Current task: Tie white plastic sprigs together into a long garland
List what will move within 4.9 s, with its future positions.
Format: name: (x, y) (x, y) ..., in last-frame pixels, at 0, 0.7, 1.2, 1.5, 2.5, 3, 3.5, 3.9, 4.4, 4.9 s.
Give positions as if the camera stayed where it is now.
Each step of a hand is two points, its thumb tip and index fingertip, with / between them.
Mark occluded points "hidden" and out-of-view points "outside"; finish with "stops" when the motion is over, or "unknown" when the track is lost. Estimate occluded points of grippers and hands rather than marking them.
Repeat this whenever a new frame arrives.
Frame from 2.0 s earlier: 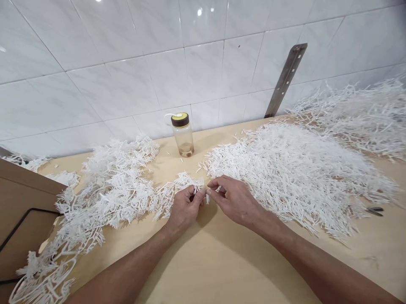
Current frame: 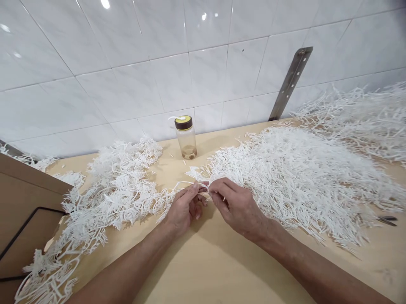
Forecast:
white plastic branching sprig: (199, 181) (202, 192) (210, 199) (215, 196) (212, 198) (205, 191) (205, 192) stops
left hand: (200, 183)/(208, 185) (203, 184)/(206, 199) (208, 192)/(209, 190) (207, 194)/(209, 191) (216, 199)/(210, 204) (208, 191)/(203, 194) (212, 195)/(210, 199) (213, 196)/(210, 200) (215, 201)/(211, 206) (212, 197)/(210, 202)
right hand: (215, 193)/(209, 195) (225, 179)/(224, 178) (215, 187)/(217, 183) (219, 182)/(223, 178) (217, 183)/(217, 178) (214, 194)/(213, 195) (211, 196)/(211, 196) (213, 191)/(214, 199) stops

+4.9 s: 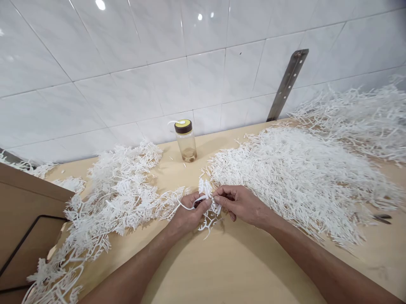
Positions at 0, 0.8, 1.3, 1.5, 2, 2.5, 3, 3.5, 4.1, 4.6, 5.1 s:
white plastic branching sprig: (208, 198) (207, 197) (206, 197) (208, 195) (209, 188) (210, 188) (210, 188) (210, 188) (208, 185) (209, 187) (212, 191)
left hand: (213, 201)/(211, 205) (212, 197)/(212, 204) (212, 198)/(212, 203) (211, 194)/(212, 200) (214, 189)/(212, 195) (214, 189)/(211, 196) (216, 189)/(211, 197) (217, 188)/(212, 196) (214, 186)/(214, 193) (216, 186)/(213, 194) (216, 192)/(215, 201)
right hand: (215, 198)/(215, 205) (216, 196)/(215, 203) (216, 196)/(214, 201) (217, 194)/(214, 198) (219, 191)/(215, 191) (218, 192)/(213, 192) (219, 192)/(217, 193) (219, 190)/(214, 190) (232, 175)/(231, 174) (218, 190)/(214, 191) (221, 190)/(220, 195)

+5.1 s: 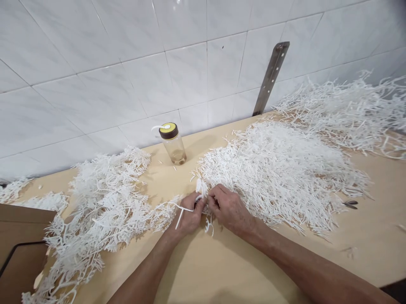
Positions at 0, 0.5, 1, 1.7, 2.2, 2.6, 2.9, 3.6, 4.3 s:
white plastic branching sprig: (203, 196) (197, 191) (196, 191) (196, 192) (196, 192) (196, 191) (194, 189) (198, 191) (199, 192)
left hand: (207, 198)/(206, 206) (203, 193)/(203, 197) (202, 191)/(200, 198) (206, 194)/(202, 201) (206, 196)/(202, 202) (205, 196)/(202, 202) (203, 192)/(201, 199) (202, 190)/(204, 192) (208, 197)/(203, 202)
right hand: (212, 195)/(211, 200) (220, 184)/(217, 183) (208, 196)/(203, 198) (210, 198)/(207, 202) (209, 199)/(206, 204) (209, 195)/(208, 200) (220, 183)/(220, 184) (206, 199)/(204, 202) (214, 198)/(215, 201)

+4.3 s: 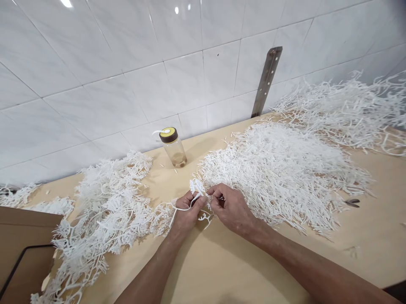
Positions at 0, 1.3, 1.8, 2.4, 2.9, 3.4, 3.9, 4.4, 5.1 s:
left hand: (208, 198)/(204, 203) (207, 196)/(205, 202) (207, 197)/(204, 206) (208, 202)/(210, 203) (203, 192)/(199, 203) (202, 194)/(200, 201) (208, 196)/(202, 205) (206, 196)/(201, 205) (201, 192)/(200, 198)
right hand: (214, 199)/(215, 202) (210, 199)/(210, 198) (211, 202)/(210, 207) (213, 204)/(213, 210) (220, 183)/(223, 187) (210, 199)/(204, 200) (214, 200)/(211, 203) (212, 196)/(212, 200) (224, 182)/(221, 179)

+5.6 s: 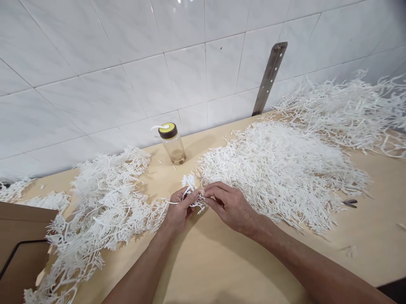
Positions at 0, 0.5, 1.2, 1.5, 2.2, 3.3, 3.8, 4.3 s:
white plastic branching sprig: (192, 189) (191, 189) (196, 189) (199, 191) (202, 191) (198, 187) (200, 190) (196, 189)
left hand: (199, 191)/(197, 199) (198, 189)/(196, 198) (206, 195)/(204, 189) (210, 200)/(204, 190) (208, 197)/(200, 198) (207, 197)/(205, 204) (199, 191)/(205, 199) (199, 192)/(196, 193)
right hand: (209, 197)/(204, 199) (210, 198)/(206, 203) (221, 182)/(218, 180) (209, 197)/(205, 197) (211, 191)/(211, 193) (209, 191)/(207, 188) (212, 193)/(208, 192) (205, 196)/(204, 195)

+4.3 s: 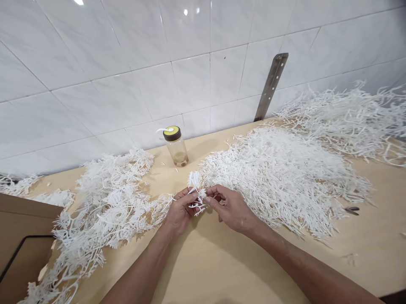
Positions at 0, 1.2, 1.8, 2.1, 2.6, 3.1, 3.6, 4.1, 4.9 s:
left hand: (201, 194)/(198, 194) (205, 196)/(205, 200) (205, 196)/(205, 197) (207, 196)/(205, 197) (206, 196)/(205, 196) (206, 196)/(204, 198) (205, 196)/(205, 200) (204, 193)/(201, 200) (203, 195)/(200, 201)
right hand: (207, 198)/(205, 197) (211, 198)/(210, 197) (212, 196)/(210, 188) (213, 197)/(210, 184) (212, 189)/(213, 199) (212, 193)/(208, 190) (212, 193)/(209, 188) (209, 193)/(208, 193) (208, 195)/(208, 195)

